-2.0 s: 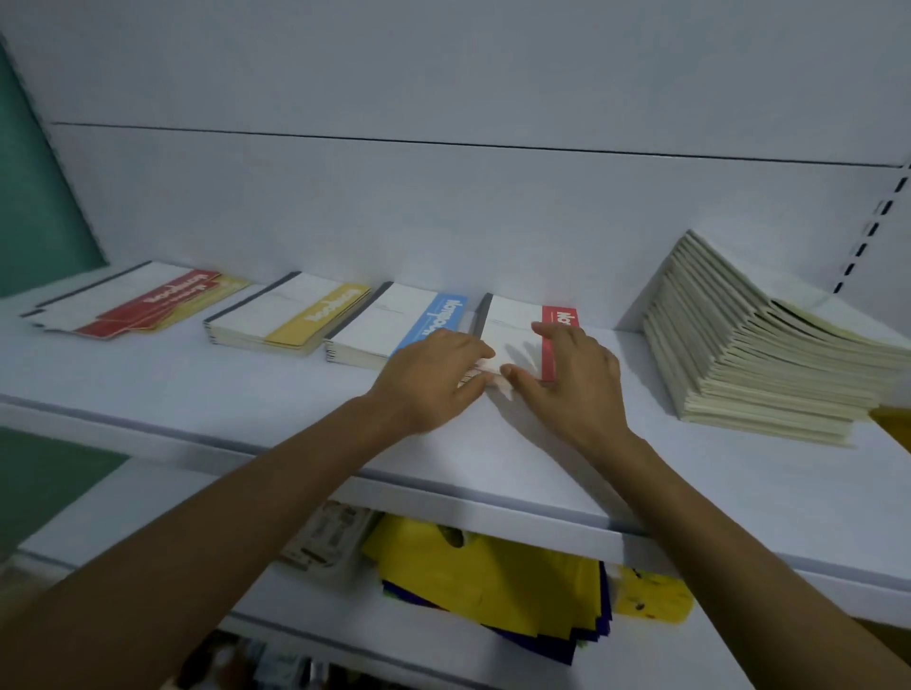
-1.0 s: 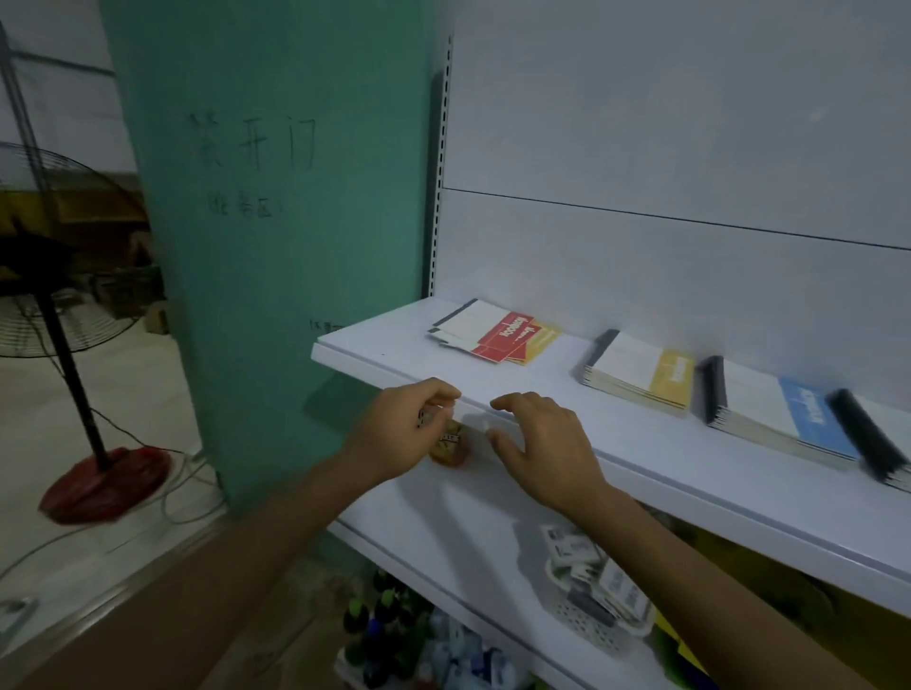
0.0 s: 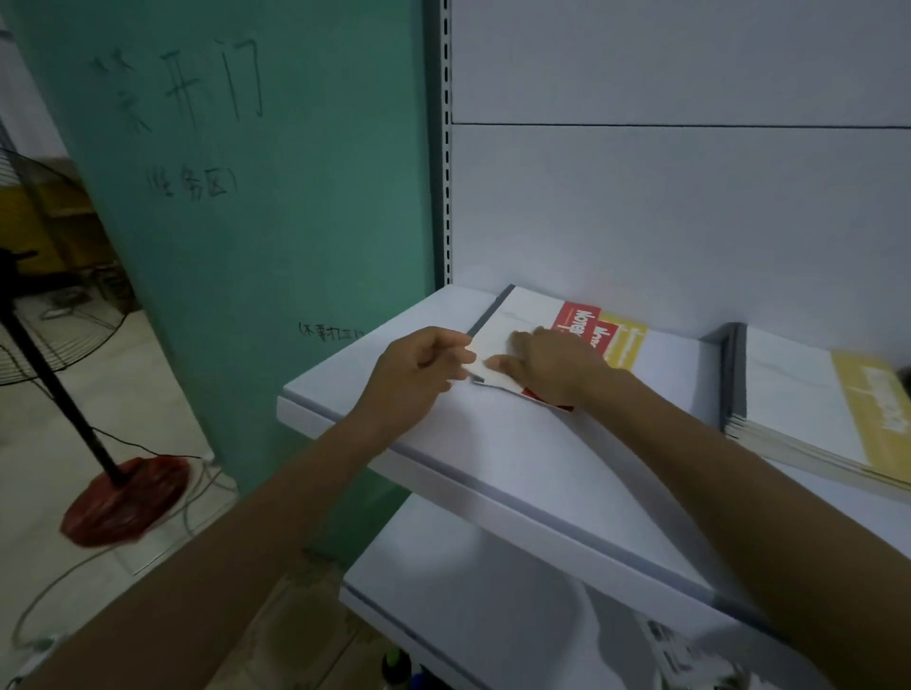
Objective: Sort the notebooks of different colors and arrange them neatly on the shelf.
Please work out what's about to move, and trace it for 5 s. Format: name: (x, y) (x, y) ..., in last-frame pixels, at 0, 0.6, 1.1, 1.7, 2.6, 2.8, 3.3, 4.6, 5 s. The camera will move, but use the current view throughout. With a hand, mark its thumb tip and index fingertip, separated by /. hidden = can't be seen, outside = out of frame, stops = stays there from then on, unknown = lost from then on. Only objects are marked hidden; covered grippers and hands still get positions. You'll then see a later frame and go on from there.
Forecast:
red-striped white notebook: (524, 336) (477, 325) (439, 305) (425, 299) (443, 282) (524, 276) outside outside outside
red-striped white notebook: (567, 346) (567, 346) (553, 347) (568, 337) (506, 297) (604, 293) outside outside outside
left hand: (463, 347)/(474, 346) (416, 286)/(455, 349) (395, 315)/(407, 302) (384, 312)/(396, 299) (412, 310)/(414, 289) (490, 316)/(493, 289) outside outside outside
right hand: (490, 355)/(523, 357) (474, 333)/(473, 336) (501, 349)/(529, 319) (542, 333)/(543, 335) (466, 346)/(536, 297) (573, 361)/(616, 348) outside outside outside

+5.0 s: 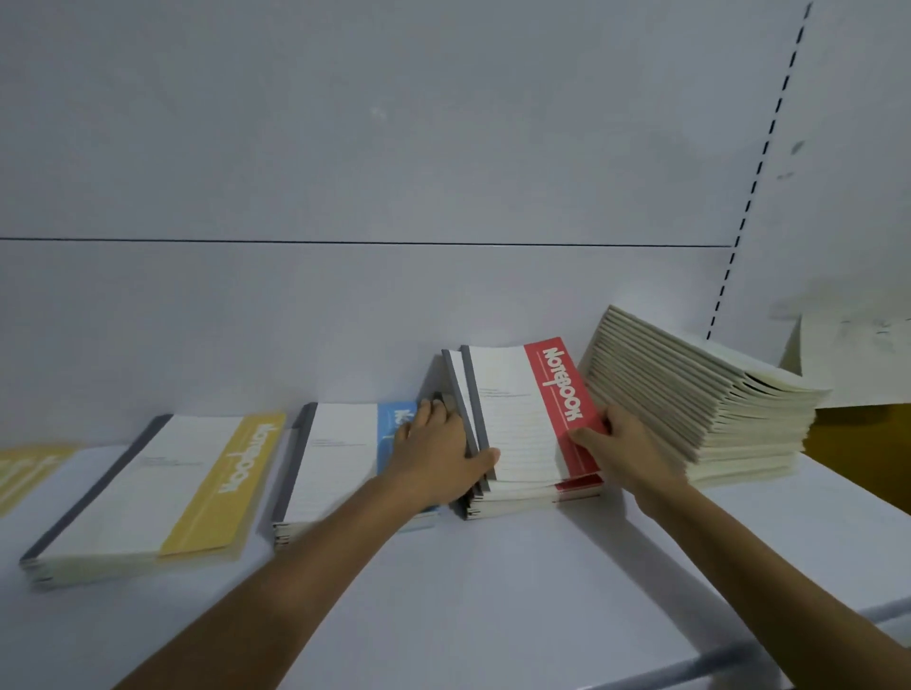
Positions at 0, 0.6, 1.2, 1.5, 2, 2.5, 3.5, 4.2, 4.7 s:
red-striped white notebook: (530, 411) (517, 435) (512, 437) (511, 441) (509, 440) (501, 435) stops
left hand: (497, 448)/(460, 415) (506, 451)/(473, 389) (536, 491)/(510, 436) (538, 485)/(468, 459) (546, 498)/(480, 434) (520, 508)/(479, 430) unknown
right hand: (569, 427)/(570, 415) (562, 446)/(560, 435) (545, 476)/(558, 433) (544, 489)/(544, 437) (543, 499)/(546, 428) (530, 514)/(535, 417) outside outside outside

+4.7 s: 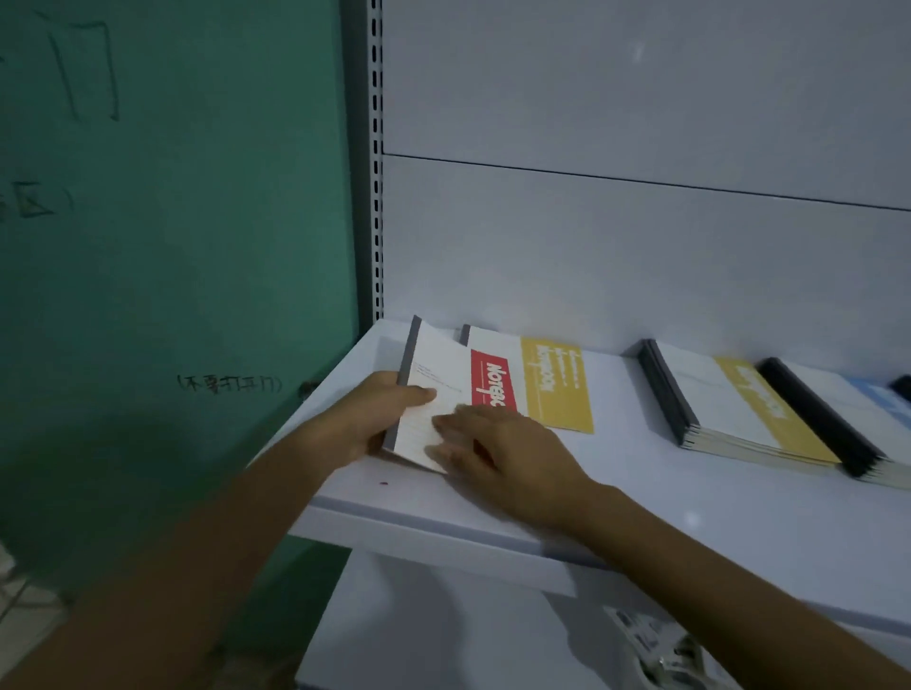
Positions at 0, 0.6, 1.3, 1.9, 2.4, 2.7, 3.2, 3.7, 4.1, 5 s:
red-striped white notebook: (453, 396) (433, 355) (496, 352) outside outside outside outside outside outside outside
yellow-striped white notebook: (524, 378) (479, 434) (686, 409) outside outside outside outside outside (766, 343) (685, 397)
left hand: (435, 387)/(441, 386) (389, 364)/(392, 347) (465, 363)/(468, 346) outside outside outside outside outside (763, 317)/(726, 309) (680, 374)/(660, 370)
right hand: (436, 438)/(432, 415) (455, 515)/(481, 432) (718, 409)/(703, 389) outside outside outside outside outside outside outside

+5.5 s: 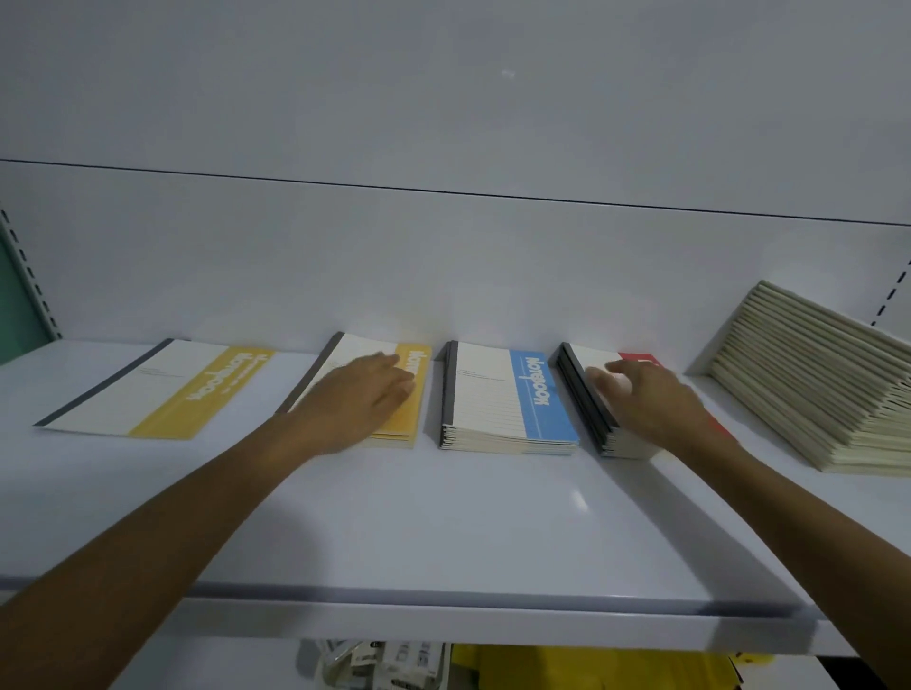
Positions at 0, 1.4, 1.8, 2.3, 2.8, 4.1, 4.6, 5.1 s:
yellow-striped white notebook: (159, 387) (159, 387) (159, 387) (152, 383) (66, 352) (78, 322) (33, 383) (235, 353)
yellow-striped white notebook: hidden hidden hidden hidden (21, 405) (3, 388) outside (204, 355)
left hand: (406, 382)/(412, 376) (174, 410)/(178, 419) (21, 414)/(39, 424) (23, 391)/(44, 380) outside/(29, 394) outside outside (154, 384)/(178, 352)
right hand: (595, 366)/(608, 362) (294, 424)/(285, 411) (99, 435)/(119, 407) (71, 426)/(136, 414) (40, 403)/(54, 373) (76, 352)/(86, 357) outside (259, 374)/(292, 344)

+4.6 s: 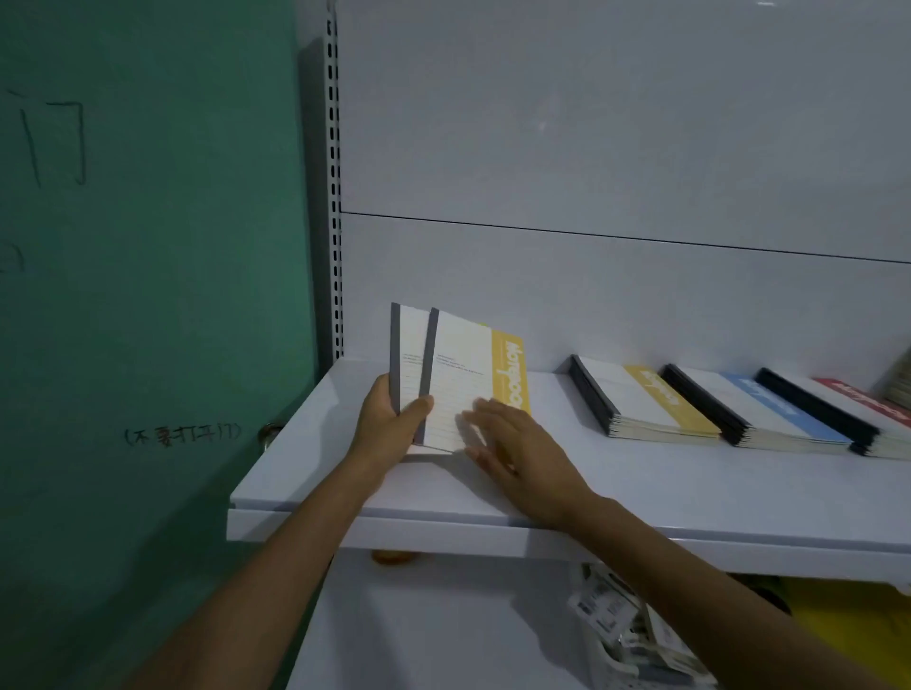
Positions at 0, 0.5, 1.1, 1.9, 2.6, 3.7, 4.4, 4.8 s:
yellow-striped white notebook: (475, 381) (613, 363) (636, 395) (653, 393) stops
yellow-striped white notebook: (427, 378) (608, 362) hidden hidden hidden hidden hidden hidden
left hand: (426, 395)/(416, 375) (575, 383)/(584, 360) (633, 390)/(592, 372) (665, 436)/(615, 381) (641, 438)/(617, 386) (618, 426)/(618, 407) (621, 434)/(616, 397) (752, 453)/(749, 410)
right hand: (465, 445)/(462, 416) (660, 376)/(664, 356) (672, 397)/(673, 392) (661, 416)/(669, 388) (662, 421)/(698, 424) (673, 428)/(685, 389) (703, 437)/(698, 425) (854, 471)/(852, 457)

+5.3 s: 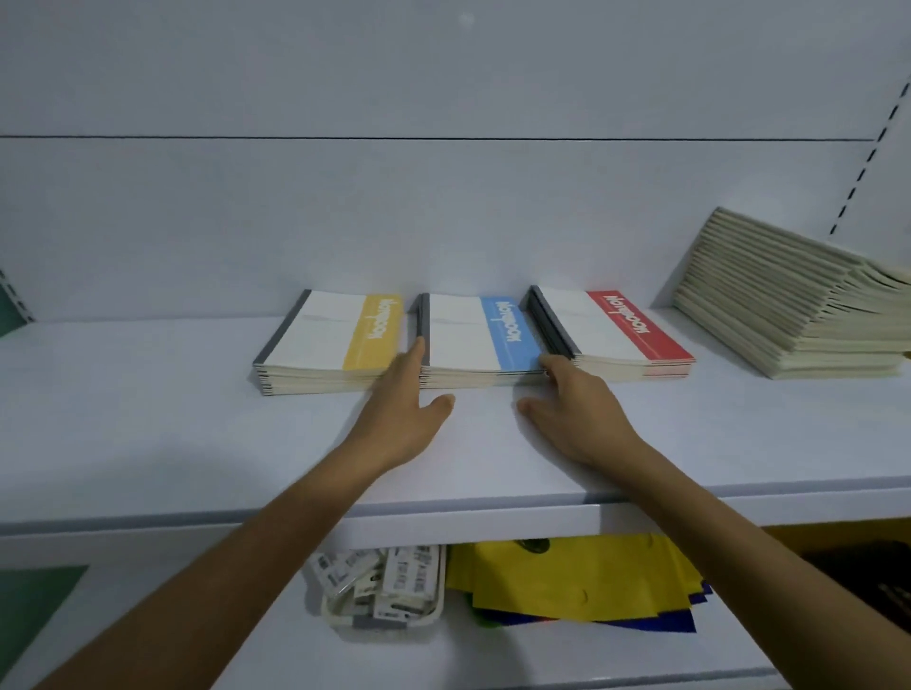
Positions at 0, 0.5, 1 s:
left hand: (452, 389)/(434, 332) (437, 392)/(426, 342) (433, 382)/(421, 337)
right hand: (525, 395)/(535, 359) (537, 379)/(533, 368) (547, 400)/(541, 376)

